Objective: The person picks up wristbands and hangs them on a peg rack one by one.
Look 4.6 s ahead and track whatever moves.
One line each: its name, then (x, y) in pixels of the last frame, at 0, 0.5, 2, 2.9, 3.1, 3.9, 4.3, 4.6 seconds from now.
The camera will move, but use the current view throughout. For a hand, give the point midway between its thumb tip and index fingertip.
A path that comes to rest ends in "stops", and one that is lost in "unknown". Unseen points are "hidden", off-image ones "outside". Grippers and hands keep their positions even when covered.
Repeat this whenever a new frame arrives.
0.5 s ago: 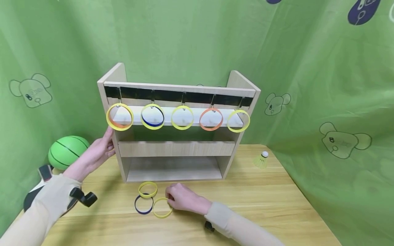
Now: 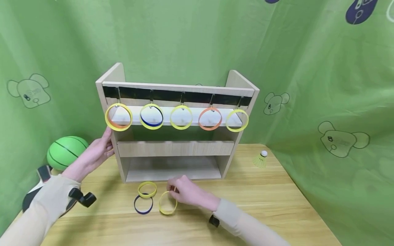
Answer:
yellow wristband: (168, 203) (174, 164) (182, 118) stops
yellow wristband: (147, 189) (147, 189) (147, 189) (147, 189) (147, 189) (151, 193) (162, 192) (177, 177)
right hand: (180, 190) (186, 154) (196, 121) (170, 187) (167, 187) (168, 185) (175, 179) (190, 166)

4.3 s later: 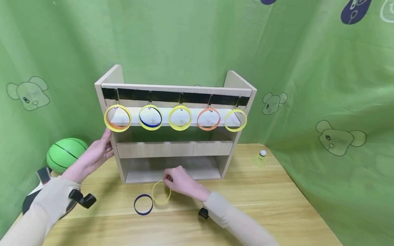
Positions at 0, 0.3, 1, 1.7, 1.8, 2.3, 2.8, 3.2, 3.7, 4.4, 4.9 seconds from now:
yellow wristband: (161, 193) (176, 177) (207, 122) stops
blue wristband: (143, 204) (143, 204) (143, 204) (143, 204) (143, 204) (143, 204) (143, 204) (143, 204) (142, 204) (149, 207) (176, 191)
right hand: (174, 179) (189, 166) (221, 111) (225, 108) (226, 108) (197, 152) (167, 193) (165, 197) (160, 198) (163, 196) (189, 180)

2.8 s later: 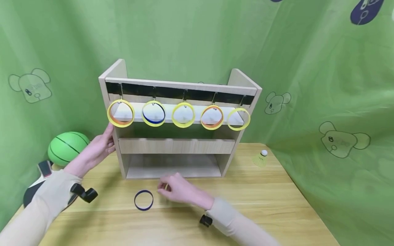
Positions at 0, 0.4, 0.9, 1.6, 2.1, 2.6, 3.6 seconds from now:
blue wristband: (143, 200) (143, 200) (143, 200) (151, 204) (178, 188) (207, 164) (241, 119)
right hand: (169, 190) (166, 193) (161, 195) (164, 193) (191, 178) (220, 155) (258, 110)

